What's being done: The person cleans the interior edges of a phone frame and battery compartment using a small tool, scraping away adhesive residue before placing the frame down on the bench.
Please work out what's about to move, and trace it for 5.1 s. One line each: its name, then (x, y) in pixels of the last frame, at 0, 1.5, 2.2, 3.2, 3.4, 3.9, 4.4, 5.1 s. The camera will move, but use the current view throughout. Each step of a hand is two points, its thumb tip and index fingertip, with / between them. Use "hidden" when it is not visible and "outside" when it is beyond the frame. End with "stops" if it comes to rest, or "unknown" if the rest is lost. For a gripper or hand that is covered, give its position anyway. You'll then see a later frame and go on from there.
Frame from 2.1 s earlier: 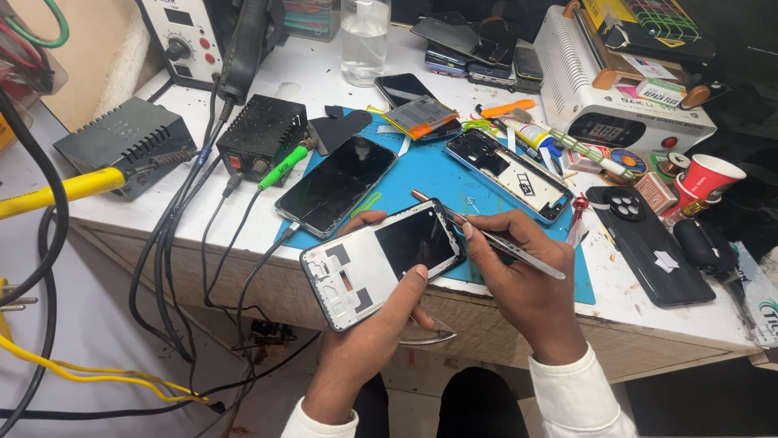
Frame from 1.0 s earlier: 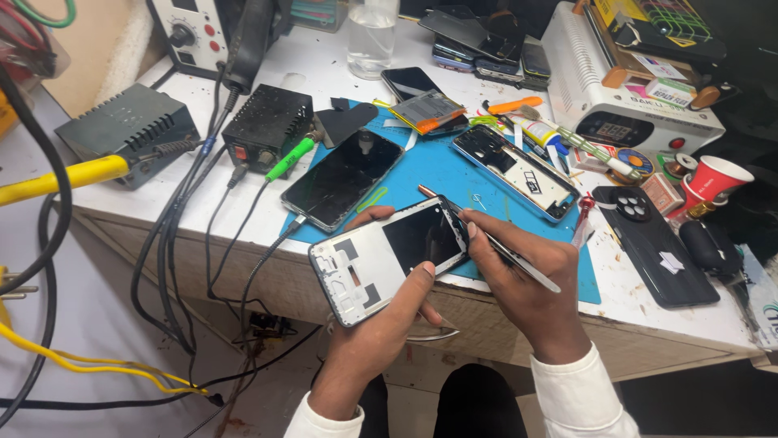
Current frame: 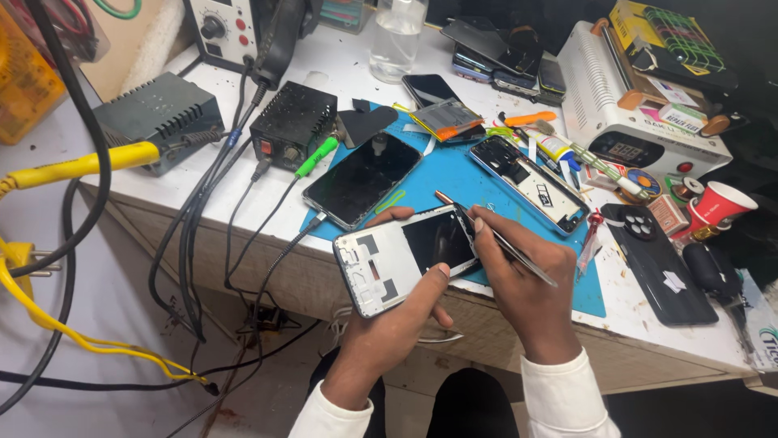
silver and black phone frame: (407, 259) (404, 265) (391, 309) (410, 269) stops
metal tweezers: (511, 249) (596, 217) (640, 196) (565, 228) (556, 227) (542, 247) stops
left hand: (440, 271)/(409, 212) (436, 277)/(404, 211) (433, 331)/(393, 250) (442, 275)/(406, 220) stops
right hand: (481, 228)/(480, 209) (567, 199)/(544, 199) (601, 190)/(580, 235) (530, 224)/(522, 222) (506, 223)/(502, 214) (493, 232)/(495, 226) (492, 229)/(501, 233) (492, 230)/(501, 233)

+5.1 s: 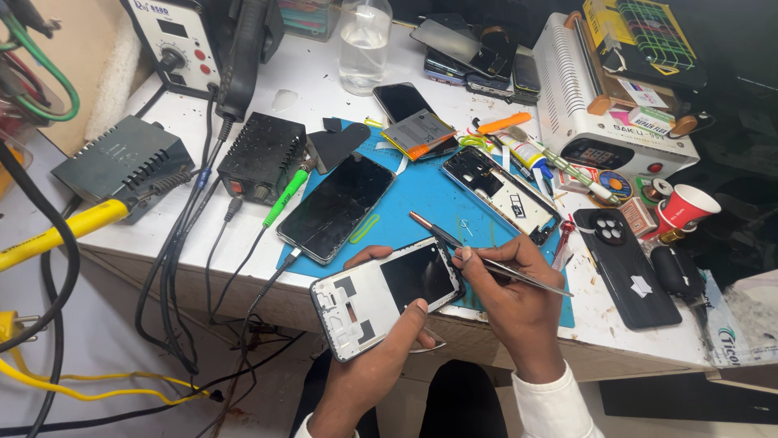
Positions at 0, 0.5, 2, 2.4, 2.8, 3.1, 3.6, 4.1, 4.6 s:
silver and black phone frame: (387, 298) (386, 299) (386, 297) (386, 297) (389, 298) (388, 297) (389, 293) (387, 299) (408, 300)
metal tweezers: (511, 273) (506, 272) (503, 268) (505, 273) (501, 273) (499, 259) (498, 256) (521, 240) (526, 278)
left hand: (417, 304)/(388, 253) (417, 306)/(387, 249) (417, 304)/(387, 251) (417, 304)/(386, 250) (417, 305)/(387, 251) (418, 306)/(388, 249) (417, 303)/(389, 247) (416, 310)/(386, 250) (414, 293)/(412, 245)
right hand: (468, 255)/(478, 257) (467, 254)/(476, 256) (462, 252)/(473, 257) (462, 251)/(474, 257) (458, 249)/(474, 256) (455, 242)/(467, 246) (455, 239)/(470, 246) (474, 233)/(483, 227) (493, 276)/(492, 302)

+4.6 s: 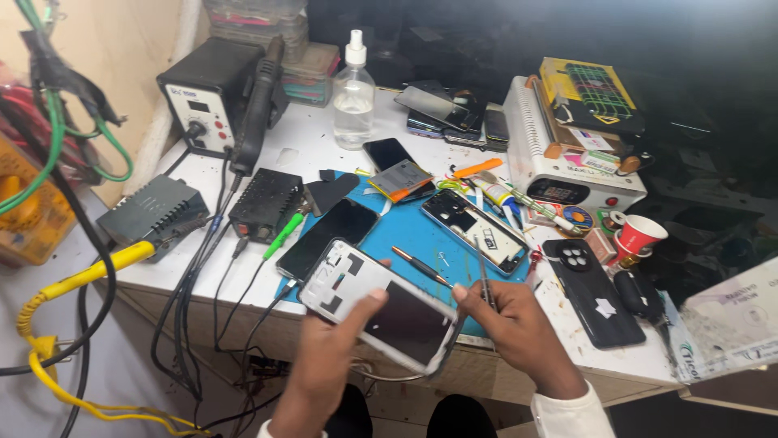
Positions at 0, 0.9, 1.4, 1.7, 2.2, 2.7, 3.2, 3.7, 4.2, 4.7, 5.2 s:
silver and black phone frame: (381, 309) (403, 257) stops
metal tweezers: (487, 292) (520, 280) (502, 287) (496, 296) (483, 312) (482, 330) (479, 241) stops
copper and black precision screwdriver: (423, 268) (423, 268) (423, 268) (423, 268) (423, 268) (423, 268) (423, 268) (446, 253) (535, 295) (494, 329) (487, 330)
left hand: (384, 302)/(385, 264) (406, 234)/(377, 199) (403, 229)/(376, 196) stops
right hand: (458, 291)/(462, 316) (489, 286)/(489, 282) (472, 293)/(483, 293) (467, 295)/(477, 298) (458, 300)/(470, 305) (462, 314)/(476, 318) (485, 268)/(500, 258) (455, 262)/(466, 260) (502, 282)/(504, 270) (472, 315)/(474, 309) (465, 320)/(469, 315)

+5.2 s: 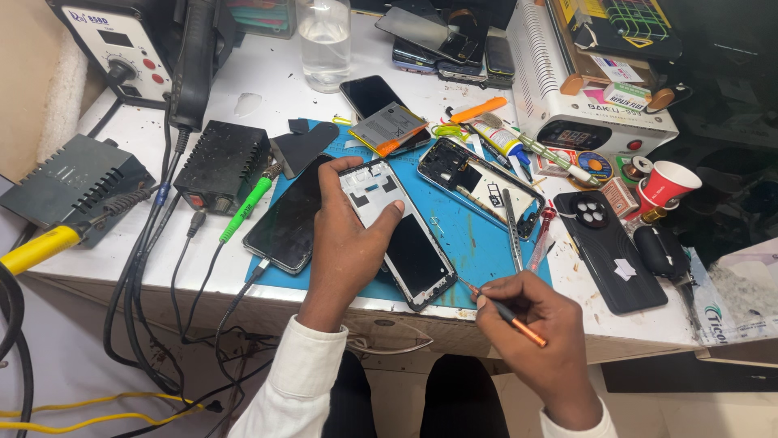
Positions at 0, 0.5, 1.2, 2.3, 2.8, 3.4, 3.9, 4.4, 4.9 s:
copper and black precision screwdriver: (503, 311) (501, 319) (488, 317) (493, 310) (498, 305) (497, 302) (485, 279) (495, 295) (483, 273)
right hand: (481, 305)/(485, 299) (477, 303)/(484, 299) (469, 302)/(478, 300) (471, 295)/(477, 288) (475, 291)/(477, 286) (469, 285)/(471, 277) (466, 274)/(470, 271) (467, 277)/(469, 273) (460, 260)/(462, 259)

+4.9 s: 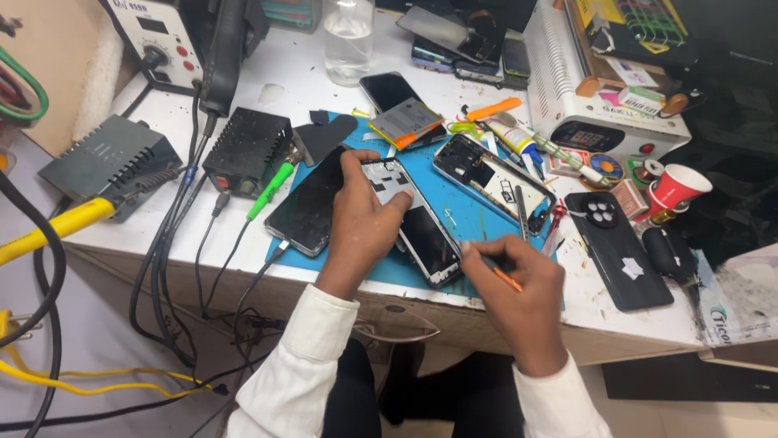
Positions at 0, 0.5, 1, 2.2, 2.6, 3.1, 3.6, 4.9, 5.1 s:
copper and black precision screwdriver: (490, 264) (497, 273) (513, 286) (502, 288) (495, 278) (486, 266) (511, 248) (508, 297) (506, 296)
right hand: (468, 250)/(470, 249) (474, 260)/(475, 255) (492, 276)/(493, 262) (479, 273)/(486, 268) (472, 261)/(477, 257) (465, 252)/(472, 249) (483, 232)/(482, 220) (486, 285)/(490, 273) (484, 285)/(488, 276)

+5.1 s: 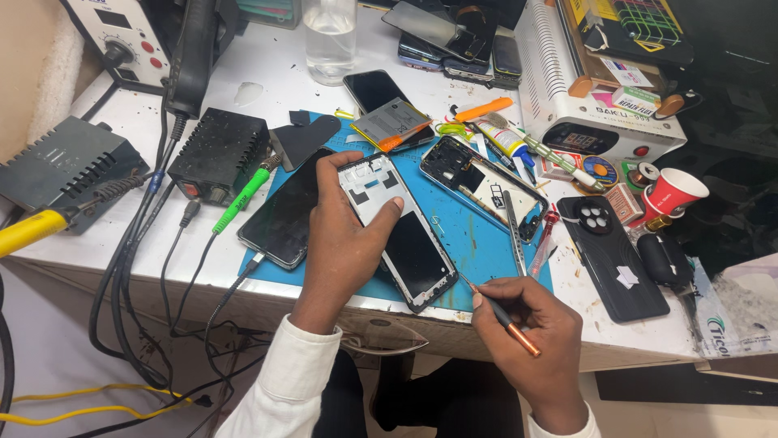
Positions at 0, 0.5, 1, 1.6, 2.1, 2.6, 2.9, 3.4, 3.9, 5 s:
copper and black precision screwdriver: (501, 315) (499, 315) (498, 309) (503, 332) (497, 311) (486, 303) (496, 311) (477, 282) (473, 281) (466, 257)
left hand: (396, 201)/(361, 158) (394, 203)/(361, 159) (393, 199)/(356, 163) (397, 214)/(369, 181) (395, 211)/(368, 177) (397, 209)/(368, 176) (396, 209)/(367, 177) (398, 209)/(369, 176) (395, 210)/(366, 177) (396, 205)/(368, 168)
right hand: (478, 302)/(482, 292) (476, 300)/(482, 294) (473, 292)/(478, 282) (477, 310)/(482, 302) (469, 293)/(471, 291) (466, 288)/(474, 283) (468, 292)/(475, 286) (456, 270)/(464, 266) (450, 268)/(461, 264) (442, 251)/(453, 248)

